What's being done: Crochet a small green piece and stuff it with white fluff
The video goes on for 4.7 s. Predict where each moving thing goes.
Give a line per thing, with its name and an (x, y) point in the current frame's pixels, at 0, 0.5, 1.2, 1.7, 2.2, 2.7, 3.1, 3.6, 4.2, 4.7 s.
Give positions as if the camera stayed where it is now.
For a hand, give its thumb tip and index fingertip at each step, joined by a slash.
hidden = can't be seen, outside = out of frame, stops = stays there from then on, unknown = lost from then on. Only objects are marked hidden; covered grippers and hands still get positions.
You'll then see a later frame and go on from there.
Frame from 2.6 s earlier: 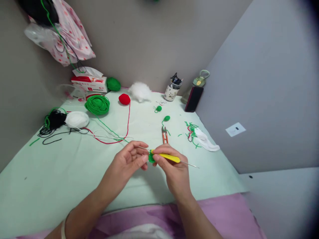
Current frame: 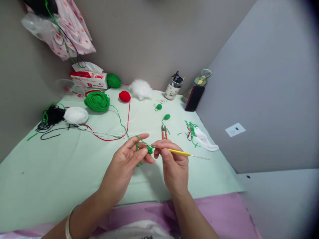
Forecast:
yellow-handled crochet hook: (177, 152) (177, 145) (162, 184) (177, 154) (175, 151) (180, 150) (172, 170) (182, 152) (181, 152) (176, 144)
right hand: (162, 148)/(158, 146) (169, 142)/(162, 147) (154, 162)/(143, 157) (160, 150)/(153, 149) (162, 147)/(156, 148) (167, 148)/(158, 150) (157, 158)/(149, 152) (168, 148)/(160, 150) (163, 149)/(157, 147) (166, 143)/(159, 146)

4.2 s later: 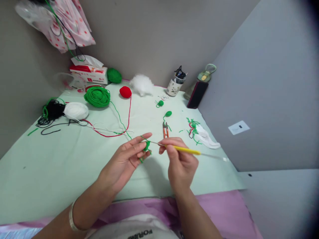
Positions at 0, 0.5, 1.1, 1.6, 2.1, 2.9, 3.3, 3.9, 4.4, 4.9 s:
yellow-handled crochet hook: (184, 149) (179, 141) (185, 164) (185, 150) (182, 152) (181, 158) (181, 146) (177, 150) (178, 143) (177, 140)
right hand: (165, 146)/(159, 144) (168, 140)/(160, 143) (165, 156)/(155, 153) (167, 148)/(159, 147) (163, 148)/(156, 146) (161, 153)/(152, 149) (166, 146)/(158, 146) (161, 146)/(154, 145) (165, 142)/(157, 144) (166, 139)/(159, 141)

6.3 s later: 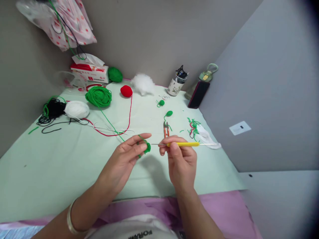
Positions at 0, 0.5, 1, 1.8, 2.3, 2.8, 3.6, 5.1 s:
yellow-handled crochet hook: (183, 144) (182, 144) (176, 163) (164, 169) (177, 146) (182, 144) (180, 166) outside
small green crochet piece with working yarn: (147, 147) (149, 152) (149, 149) (147, 152) (151, 150) (148, 152) (144, 146) (286, 174)
left hand: (148, 143)/(150, 136) (149, 147)/(150, 136) (148, 145)/(151, 135) (151, 145)/(152, 134) (154, 149)/(154, 139) (149, 148)/(152, 138) (146, 143)/(151, 134) unknown
right hand: (168, 143)/(161, 143) (170, 143)/(161, 146) (160, 153)/(150, 149) (155, 152)/(148, 147) (162, 145)/(156, 144) (170, 143)/(161, 145) (160, 156)/(152, 150) outside/(283, 166)

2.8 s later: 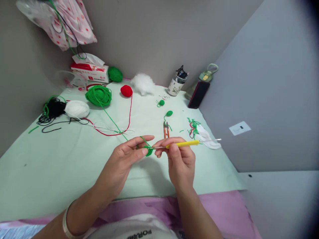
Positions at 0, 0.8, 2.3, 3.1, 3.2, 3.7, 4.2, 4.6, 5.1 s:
yellow-handled crochet hook: (182, 144) (180, 166) outside hidden outside (229, 204) (236, 193) (222, 224) (230, 182)
small green crochet piece with working yarn: (149, 151) (145, 145) (287, 174) (205, 221) (199, 210) (183, 183) (168, 169) (175, 177) (171, 173)
right hand: (171, 143)/(162, 145) (161, 155)/(153, 150) outside/(284, 166) (224, 213)/(230, 237) (214, 204)/(223, 229) (190, 181)/(187, 187) (205, 176)/(198, 179) (186, 184)/(188, 188) (209, 173)/(198, 177)

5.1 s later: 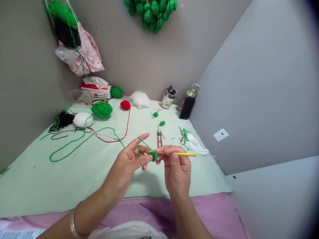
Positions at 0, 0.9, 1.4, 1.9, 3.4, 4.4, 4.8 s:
yellow-handled crochet hook: (182, 154) (183, 166) (160, 179) (177, 154) (175, 151) (159, 180) (175, 156)
left hand: (155, 153)/(149, 134) (152, 150)/(153, 139) (154, 150)/(154, 141) (153, 151)/(152, 140) (149, 149)/(153, 142) (150, 150)/(150, 138) (152, 151)/(153, 140)
right hand: (173, 151)/(165, 153) (165, 158)/(158, 154) (158, 158)/(150, 154) (164, 150)/(156, 150) (165, 149)/(159, 149) (154, 161)/(146, 155) (161, 152)/(153, 151)

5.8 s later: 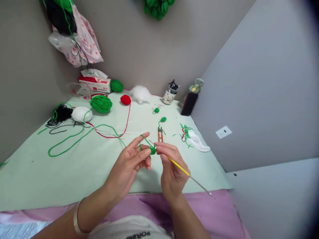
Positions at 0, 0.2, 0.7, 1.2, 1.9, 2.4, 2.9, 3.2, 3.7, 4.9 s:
yellow-handled crochet hook: (177, 165) (182, 153) (165, 176) (177, 154) (178, 148) (178, 166) (176, 152) (176, 160) (178, 145) (178, 153)
left hand: (153, 147)/(151, 133) (153, 146)/(149, 131) (153, 150)/(144, 129) (154, 147)/(152, 134) (155, 149)/(156, 139) (151, 149)/(150, 135) (154, 148)/(155, 139) stops
right hand: (163, 153)/(156, 150) (170, 150)/(162, 150) (155, 160)/(147, 153) (163, 149)/(157, 148) (166, 146)/(159, 146) (161, 157)/(153, 152) (163, 148)/(156, 147) (163, 151)/(157, 147) (169, 144)/(161, 145) (163, 149)/(155, 148)

